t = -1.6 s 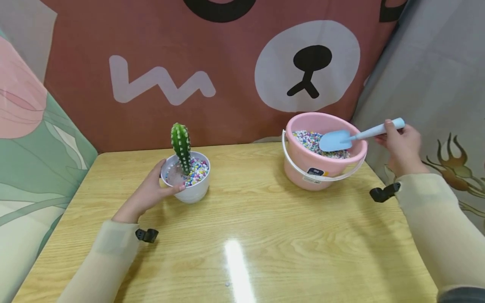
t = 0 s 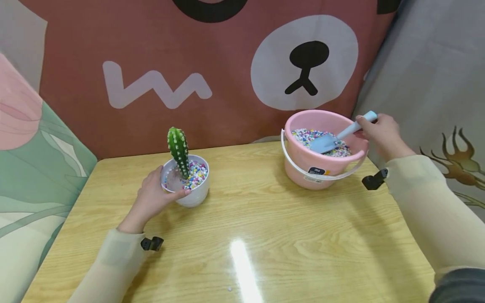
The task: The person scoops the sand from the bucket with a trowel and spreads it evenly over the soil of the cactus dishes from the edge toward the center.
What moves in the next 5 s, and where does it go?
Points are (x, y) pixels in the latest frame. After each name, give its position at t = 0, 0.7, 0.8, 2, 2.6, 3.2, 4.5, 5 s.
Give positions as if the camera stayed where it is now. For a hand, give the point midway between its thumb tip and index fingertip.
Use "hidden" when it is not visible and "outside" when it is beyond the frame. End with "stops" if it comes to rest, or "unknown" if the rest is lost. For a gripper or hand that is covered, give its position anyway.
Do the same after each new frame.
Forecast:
light blue plastic trowel: (336, 139) (328, 141) (327, 141) (336, 128) (317, 123) (285, 127) (238, 146) (228, 154)
right hand: (363, 121) (352, 123) (352, 123) (376, 118) (356, 109) (322, 108) (267, 124) (256, 132)

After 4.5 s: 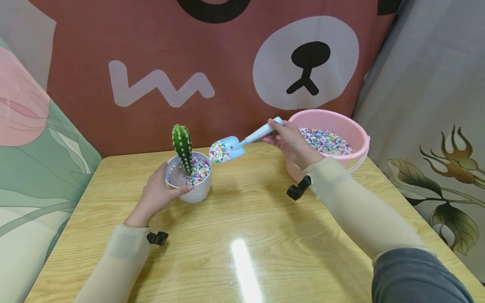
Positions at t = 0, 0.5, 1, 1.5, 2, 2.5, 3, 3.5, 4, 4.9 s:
light blue plastic trowel: (241, 144) (231, 152) (226, 156) (226, 157) (228, 153) (226, 148) (225, 147) stops
right hand: (270, 122) (258, 130) (252, 135) (252, 137) (254, 133) (251, 127) (249, 128) (248, 129) (246, 127) (242, 125)

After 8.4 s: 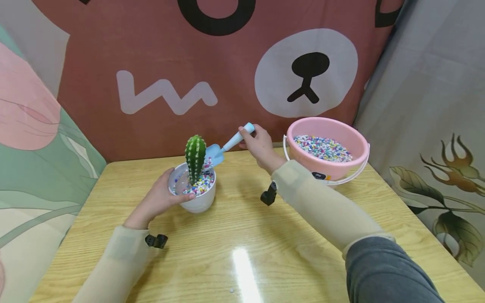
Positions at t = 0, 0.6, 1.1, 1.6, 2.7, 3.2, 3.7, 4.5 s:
light blue plastic trowel: (222, 151) (223, 152) (223, 152) (224, 153) (222, 151) (219, 148) (215, 146) (232, 146)
right hand: (242, 130) (244, 131) (244, 130) (244, 130) (238, 129) (238, 128) (237, 130) (258, 130)

